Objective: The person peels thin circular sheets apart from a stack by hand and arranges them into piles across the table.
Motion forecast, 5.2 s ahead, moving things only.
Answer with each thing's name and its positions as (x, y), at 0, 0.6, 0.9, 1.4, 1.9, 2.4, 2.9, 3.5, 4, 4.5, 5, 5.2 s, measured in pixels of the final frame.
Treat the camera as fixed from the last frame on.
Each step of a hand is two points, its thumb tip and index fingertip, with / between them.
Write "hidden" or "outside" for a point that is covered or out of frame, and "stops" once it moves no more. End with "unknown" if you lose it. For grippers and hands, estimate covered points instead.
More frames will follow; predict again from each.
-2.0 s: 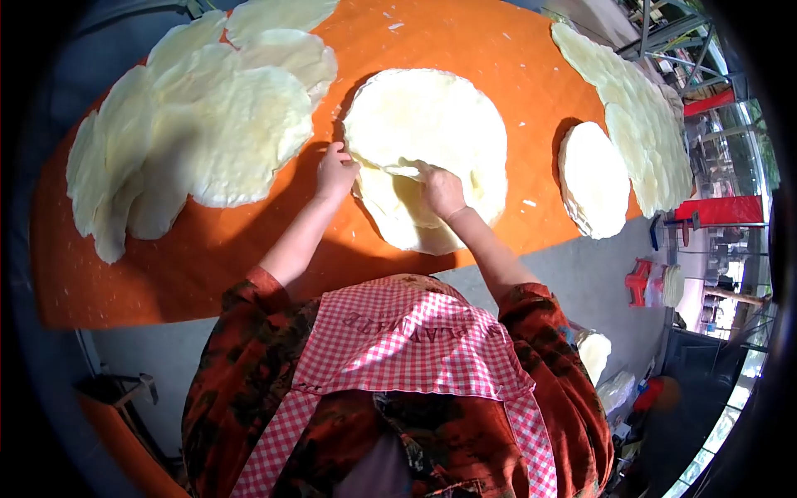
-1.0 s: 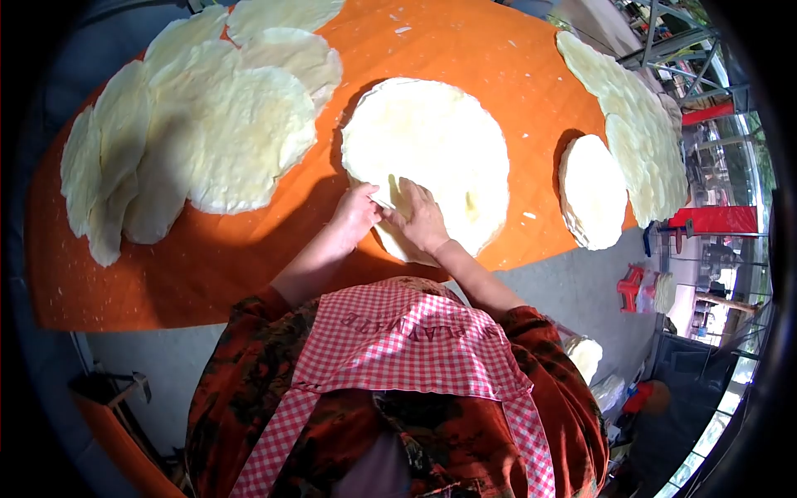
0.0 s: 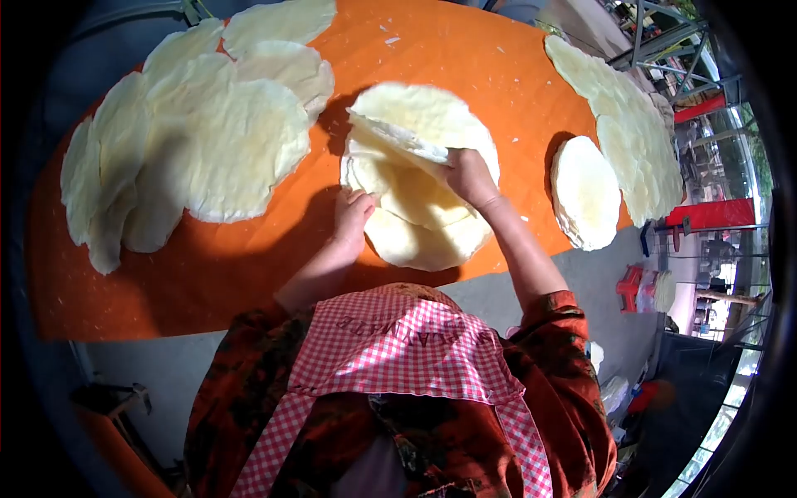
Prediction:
bundle of thin round sheets: (421, 131) (523, 57) (421, 169) (423, 153) (431, 201) (437, 188) (462, 162) (434, 189) (432, 188) (451, 188) (630, 173) (631, 184)
left hand: (372, 195)/(361, 189) (381, 224)/(375, 223) (388, 224)/(385, 220) (387, 198)/(403, 200) (372, 199)/(386, 197) (401, 198)/(401, 193) (388, 163)/(391, 161) (378, 199)/(376, 194) (370, 205)/(368, 196) (364, 193)/(365, 184) (578, 137)/(577, 129) (580, 171)/(580, 159)
right hand: (445, 164)/(447, 162) (556, 57)/(557, 51) (426, 220)/(416, 213) (452, 187)/(451, 180) (440, 297)/(443, 250) (422, 266)/(437, 224) (514, 157)/(506, 140) (498, 197)/(497, 201) (487, 196)/(488, 199) (511, 197)/(510, 182) (655, 187)/(655, 172) (659, 203)/(656, 193)

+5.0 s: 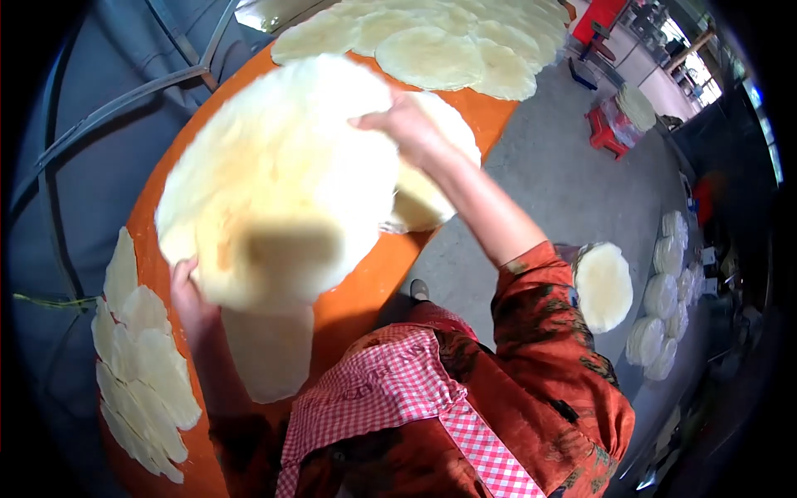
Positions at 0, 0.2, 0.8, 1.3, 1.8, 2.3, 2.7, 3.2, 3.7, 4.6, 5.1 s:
bundle of thin round sheets: (280, 181) (377, 125) (407, 151) (388, 157) (362, 195) stops
bundle of thin round sheets: (269, 349) (269, 349) (269, 349) (269, 349) (269, 349) (217, 376) (214, 380) (221, 367) (229, 364) (216, 381) (209, 373)
left hand: (193, 258)/(194, 242) (302, 201)/(296, 185) (352, 189)/(341, 183) (347, 205)/(326, 201) (274, 399)/(272, 401) (272, 404)/(272, 398) (262, 395)/(261, 385) (280, 382)/(273, 376) (281, 379)/(278, 374) (268, 386)/(264, 377) (264, 387)/(258, 386)
right hand: (352, 119)/(347, 93) (448, 88)/(441, 76) (458, 131)/(465, 120) (422, 146)/(419, 113) (305, 354)/(284, 345) (287, 353)/(276, 350) (282, 369)/(273, 357) (275, 355)/(275, 349) (108, 272)/(110, 267) (286, 369)/(266, 369) (250, 342)/(234, 350)

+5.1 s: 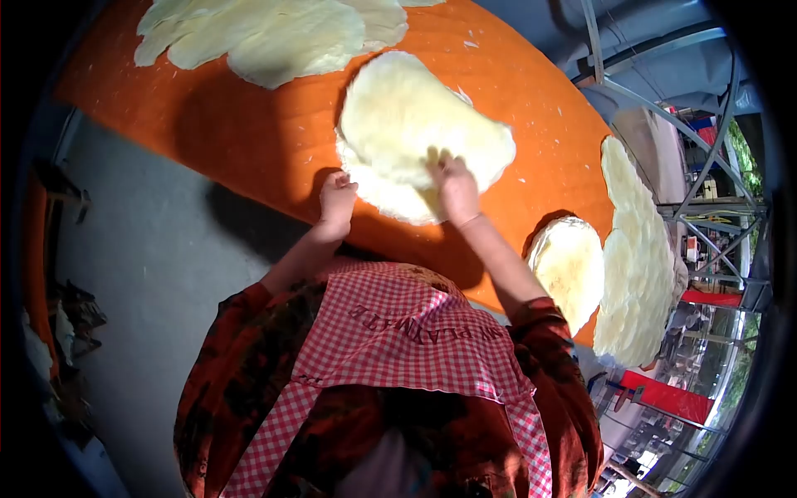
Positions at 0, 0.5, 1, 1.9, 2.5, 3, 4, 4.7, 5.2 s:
left hand: (355, 185)/(350, 175) (371, 187)/(366, 184) (377, 173)/(383, 170) (357, 177)/(352, 176) (366, 181)/(367, 180) (385, 188)/(386, 182) (391, 178)/(393, 179) (404, 186)/(398, 173) (403, 187)/(403, 188)
right hand: (442, 181)/(431, 162) (432, 198)/(426, 181) (422, 224)/(430, 178) (430, 191)/(420, 173) (411, 212)/(411, 181) (418, 196)/(414, 183) (412, 184)/(409, 183) stops

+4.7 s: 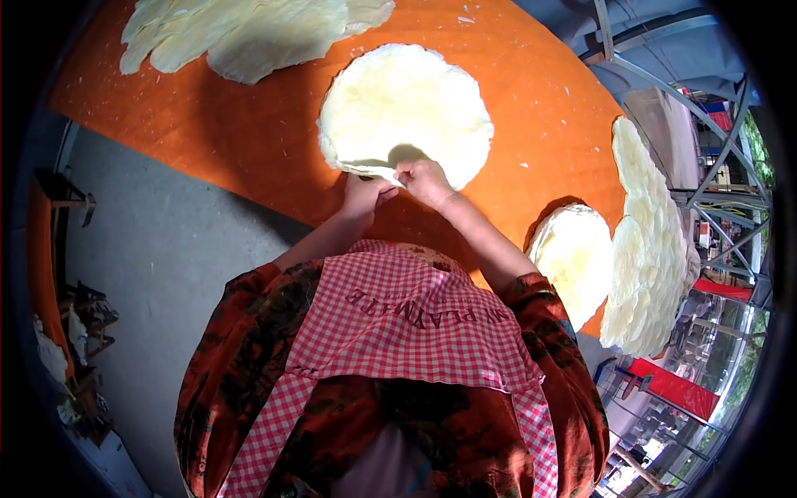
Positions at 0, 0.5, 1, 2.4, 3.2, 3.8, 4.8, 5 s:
bundle of thin round sheets: (405, 116) (406, 116) (405, 116) (408, 102) outside (422, 99) (477, 126) (520, 123)
left hand: (389, 178)/(383, 164) (388, 179)/(389, 179) (388, 179)/(390, 177) (372, 191)/(377, 190) (375, 182)/(377, 183) (340, 145)/(377, 157) (393, 171)/(390, 162) (379, 146)/(386, 139)
right hand: (398, 176)/(398, 177) (399, 178)/(398, 177) (399, 174)/(395, 175) (406, 148)/(404, 145) outside (478, 148)/(462, 133) (475, 98)/(467, 75) (590, 99)/(586, 75)

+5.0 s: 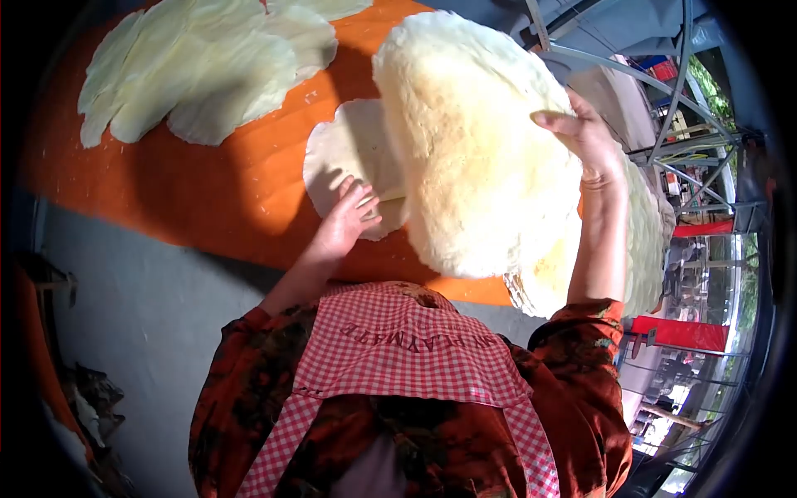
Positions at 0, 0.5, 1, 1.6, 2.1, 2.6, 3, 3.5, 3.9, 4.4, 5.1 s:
bundle of thin round sheets: (479, 149) (442, 192) (418, 132) (397, 186) (403, 201) (516, 186) (599, 256) (560, 268) (595, 267) (559, 269) (558, 267)
left hand: (354, 189)/(357, 180) (369, 213)/(359, 201) (322, 183)/(333, 164) (350, 213)/(354, 202) (335, 213)/(352, 209) (442, 166)/(449, 155) (572, 285)/(573, 276) (545, 261)/(536, 258) (592, 298)/(593, 289) (562, 315)/(556, 312) (528, 282)/(510, 271)
right hand: (538, 117)/(531, 92) (493, 152)/(492, 134) (516, 82)/(504, 54) (452, 247)/(438, 262) (447, 241)/(430, 233) (585, 196)/(584, 173) (627, 281)/(631, 265) (585, 287)/(583, 277) (626, 261)/(627, 246) (588, 237)/(584, 226) (586, 274)/(596, 256)

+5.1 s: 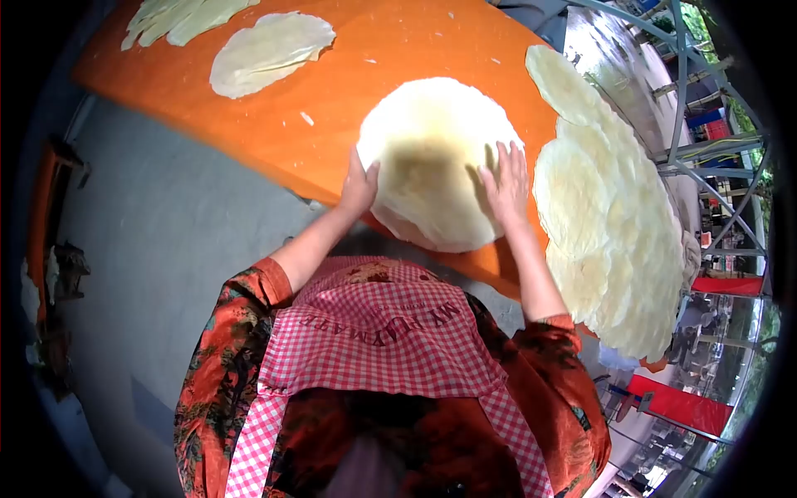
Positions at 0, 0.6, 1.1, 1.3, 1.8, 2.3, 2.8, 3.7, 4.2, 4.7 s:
bundle of thin round sheets: (440, 162) (435, 132) (435, 132) (435, 132) (435, 132) (435, 132) hidden hidden hidden hidden
single creased round sheet: (270, 54) (270, 54) (270, 56) (265, 49) (224, 13) (313, 16) (456, 135) (439, 145) stops
left hand: (376, 164)/(356, 147) (284, 157)/(289, 154) (206, 93)/(207, 92) (217, 83)/(217, 87) (212, 9)/outside outside (390, 104)/(394, 107) (358, 197)/(393, 196) (292, 134)/(291, 130) (148, 68)/(146, 68)
right hand: (479, 169)/(500, 144) (351, 121)/(364, 105) (315, 40)/(324, 38) (302, 22)/(306, 24) outside outside/(383, 6) (451, 218)/(453, 191) (489, 171)/(509, 164) (438, 115)/(442, 103) (244, 32)/(251, 32)

